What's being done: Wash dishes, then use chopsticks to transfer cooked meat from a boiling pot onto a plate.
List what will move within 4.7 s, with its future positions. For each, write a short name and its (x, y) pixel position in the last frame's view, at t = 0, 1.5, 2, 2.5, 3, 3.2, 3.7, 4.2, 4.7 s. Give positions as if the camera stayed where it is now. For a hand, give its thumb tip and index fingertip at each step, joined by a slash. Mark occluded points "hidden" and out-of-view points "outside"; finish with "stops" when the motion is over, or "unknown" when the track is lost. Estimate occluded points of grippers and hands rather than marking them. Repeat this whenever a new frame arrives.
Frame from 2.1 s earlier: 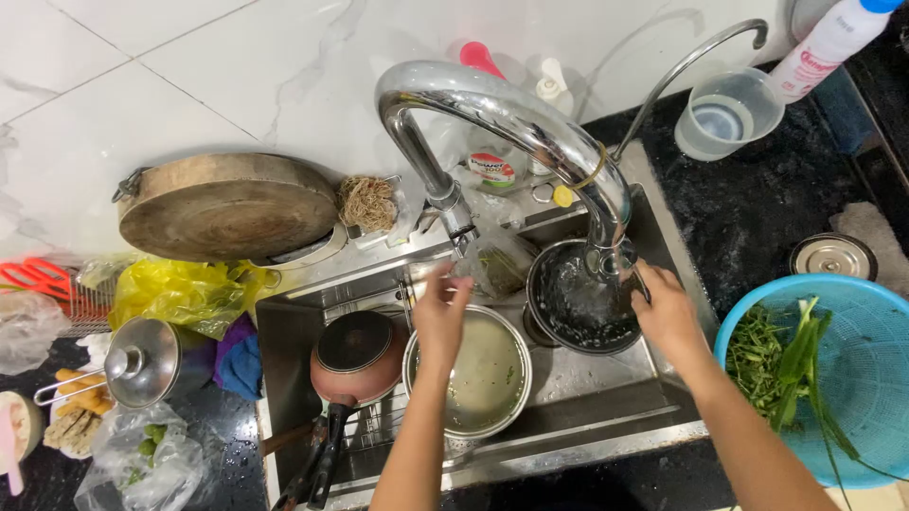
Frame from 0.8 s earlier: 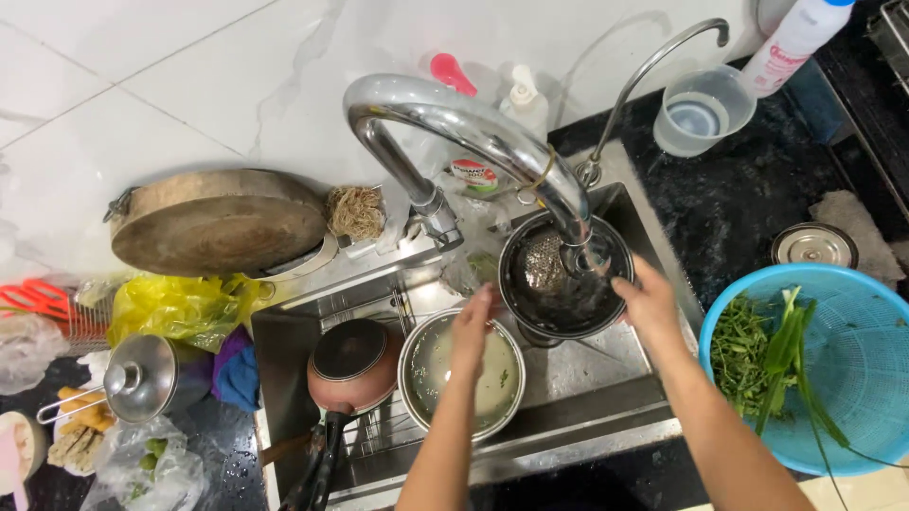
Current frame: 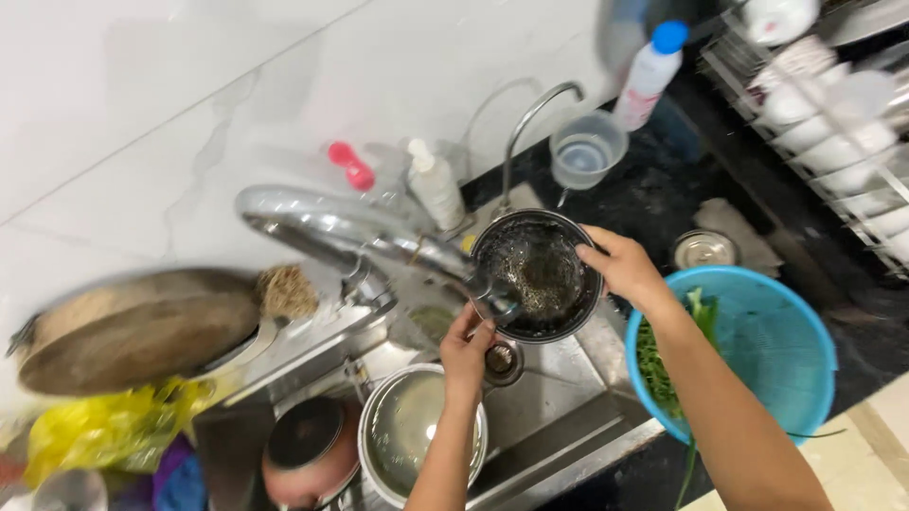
gold rice-cooker pot with dark interior: (534, 275) (620, 228) stops
small round metal lid: (704, 253) (704, 204) (615, 280) (591, 278) (553, 265) (523, 273) (523, 288) (522, 304) (584, 292)
large chrome gooseneck faucet: (348, 223) (348, 223) (348, 223) (348, 223) (348, 223) (348, 223) (345, 210) (322, 260) (322, 260)
left hand: (485, 324)/(484, 308) (560, 293)/(550, 271) (508, 260)/(494, 220) (486, 253)/(483, 212) (519, 270)/(526, 267) (500, 282)/(507, 276) (467, 299)/(487, 295) (505, 281)/(520, 279) (555, 274)/(575, 281)
right hand: (578, 251)/(571, 231) (719, 195)/(735, 171) (634, 269)/(630, 254) (606, 267)/(597, 258) (567, 254)/(567, 240) (529, 306)/(530, 231) (520, 281)/(507, 297) (512, 329)/(520, 264) (565, 330)/(567, 267)

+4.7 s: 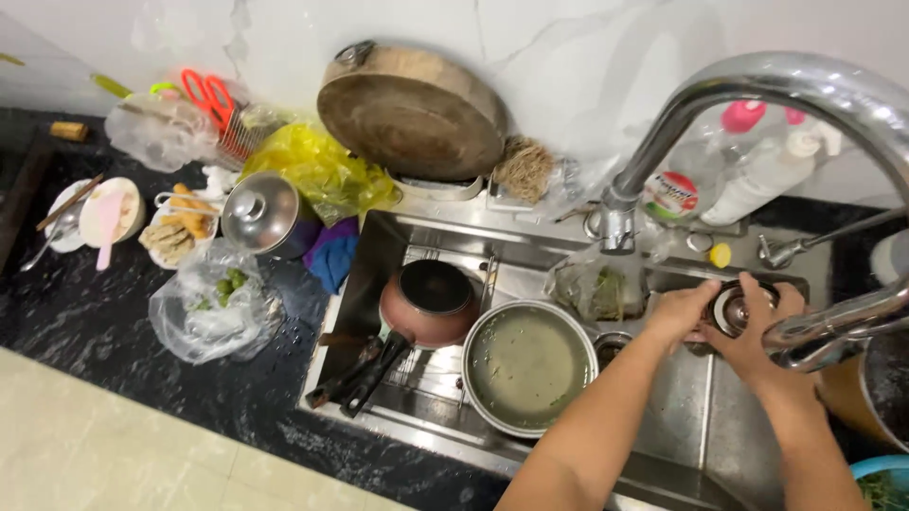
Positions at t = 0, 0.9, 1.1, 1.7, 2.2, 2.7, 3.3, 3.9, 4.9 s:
small round metal lid: (743, 309) (771, 301) (762, 299) (627, 310) (576, 305) (619, 301) (649, 309) (608, 291) (631, 316)
purple and blue cloth: (332, 254) (332, 254) (332, 254) (324, 246) (273, 298) (307, 311) (267, 321) stops
left hand: (706, 279)/(716, 297) (712, 260)/(742, 286) (725, 275)/(720, 287) (370, 257)/(359, 237) (292, 331)/(289, 304) (319, 336)/(325, 313) (605, 288)/(610, 288) (570, 258)/(606, 276) (620, 290)/(630, 291)
right hand: (702, 330)/(753, 276) (732, 323)/(782, 285) (732, 320)/(780, 282) (603, 334)/(620, 282) (560, 334)/(570, 282) (599, 325)/(617, 280) (622, 326)/(669, 274) (582, 318)/(614, 262) (646, 319)/(651, 304)

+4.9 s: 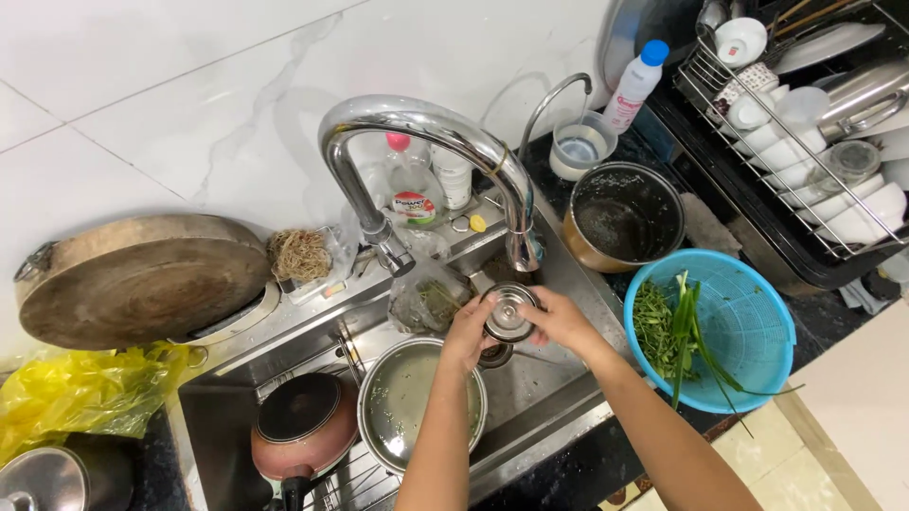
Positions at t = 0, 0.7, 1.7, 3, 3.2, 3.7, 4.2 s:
small round metal lid: (510, 312) (503, 290) (495, 285) (497, 295) (497, 292) (528, 286) (555, 288)
left hand: (489, 297)/(498, 293) (438, 278)/(479, 270) (426, 260)/(475, 244) (429, 254)/(480, 241) (448, 248)/(486, 239) (491, 276)/(480, 251) (497, 289)/(491, 275)
right hand: (520, 308)/(519, 294) (522, 297)/(521, 289) (526, 282)/(520, 279) (508, 292)/(521, 288) (498, 292)/(509, 267) (513, 305)/(545, 264) (534, 309)/(557, 262)

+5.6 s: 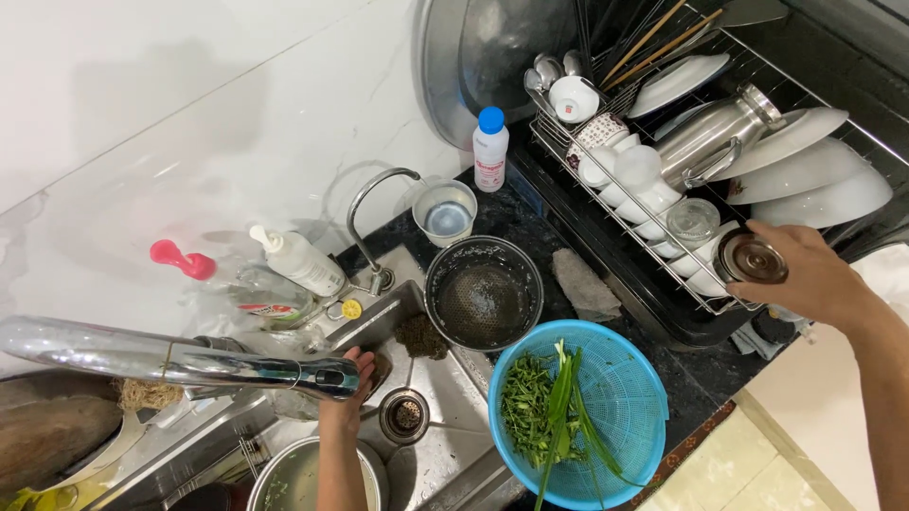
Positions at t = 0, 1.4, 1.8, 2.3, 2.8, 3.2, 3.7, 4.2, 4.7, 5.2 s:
large chrome gooseneck faucet: (128, 352) (32, 404) (7, 461) outside stops
left hand: (348, 361)/(355, 349) (242, 408)/(288, 380) (208, 489)/(258, 466) outside/(227, 501) (215, 491)/(251, 455) (269, 470)/(294, 449) (246, 464)/(300, 439) (271, 468)/(294, 450) (319, 476)/(315, 435) (366, 475)/(342, 428)
right hand: (729, 292)/(761, 224) (305, 344)/(293, 328) (327, 338)/(317, 329) (316, 363)/(307, 351) (236, 456)/(238, 426) (284, 457)/(289, 447) (270, 486)/(282, 471) (264, 467)/(270, 457) (260, 373)/(296, 380) (369, 444)/(337, 408)

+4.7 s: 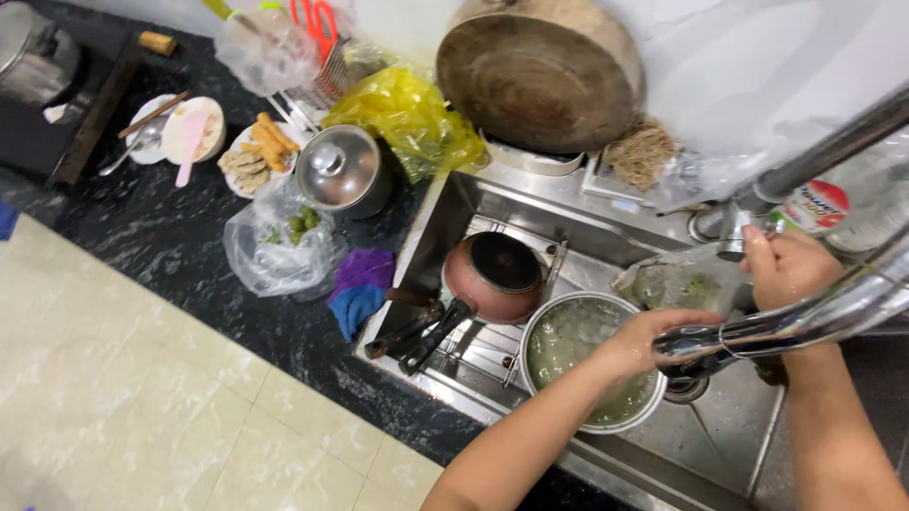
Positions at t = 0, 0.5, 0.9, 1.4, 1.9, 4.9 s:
crumpled white tissue: (55, 112) (55, 112) (55, 112) (55, 112) (55, 112) (18, 22)
left hand: (707, 355)/(717, 320) (666, 374)/(674, 323) (631, 353)/(626, 324) (553, 328)/(542, 302) (511, 307)/(521, 287) outside/(6, 195)
right hand: (749, 233)/(751, 265) (678, 354)/(688, 305) (661, 353)/(668, 325) (590, 337)/(591, 304) (549, 321)/(556, 289) (29, 28)/(29, 25)

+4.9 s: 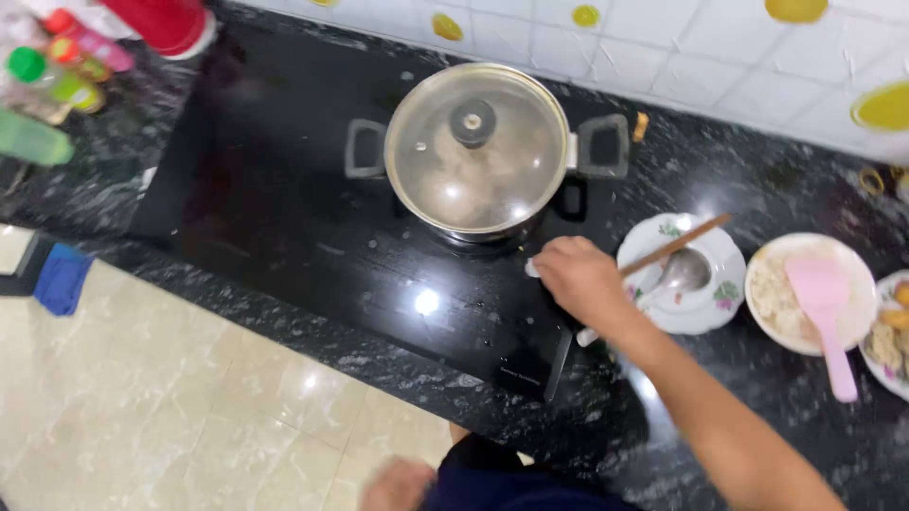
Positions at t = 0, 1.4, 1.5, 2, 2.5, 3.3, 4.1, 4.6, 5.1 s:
crumpled white tissue: (534, 267) (623, 353) stops
metal ladle: (656, 290) (656, 342) (693, 359) (863, 338) (804, 315) stops
pair of wooden chopsticks: (673, 246) (687, 236) (688, 235) (676, 238) (696, 263) (701, 221) (675, 195) (710, 241) outside
glass pot lid with black knob: (476, 148) (476, 148) (476, 148) (476, 148) (476, 148) (487, 161) (440, 73) (427, 73) (848, 216)
left hand: (393, 475)/(395, 472) (660, 256)/(662, 243) (660, 252)/(658, 240) (667, 266)/(658, 246) (713, 270)/(714, 261) (498, 167)/(484, 123) (405, 87)/(399, 78) (426, 88)/(446, 87) (836, 212)/(843, 222)
right hand: (542, 271)/(542, 265) (659, 355)/(655, 335) (684, 375)/(685, 350) (850, 352)/(836, 326) (758, 327)/(772, 280) (693, 217)/(691, 207) (659, 192)/(670, 179) (682, 207)/(708, 200) outside

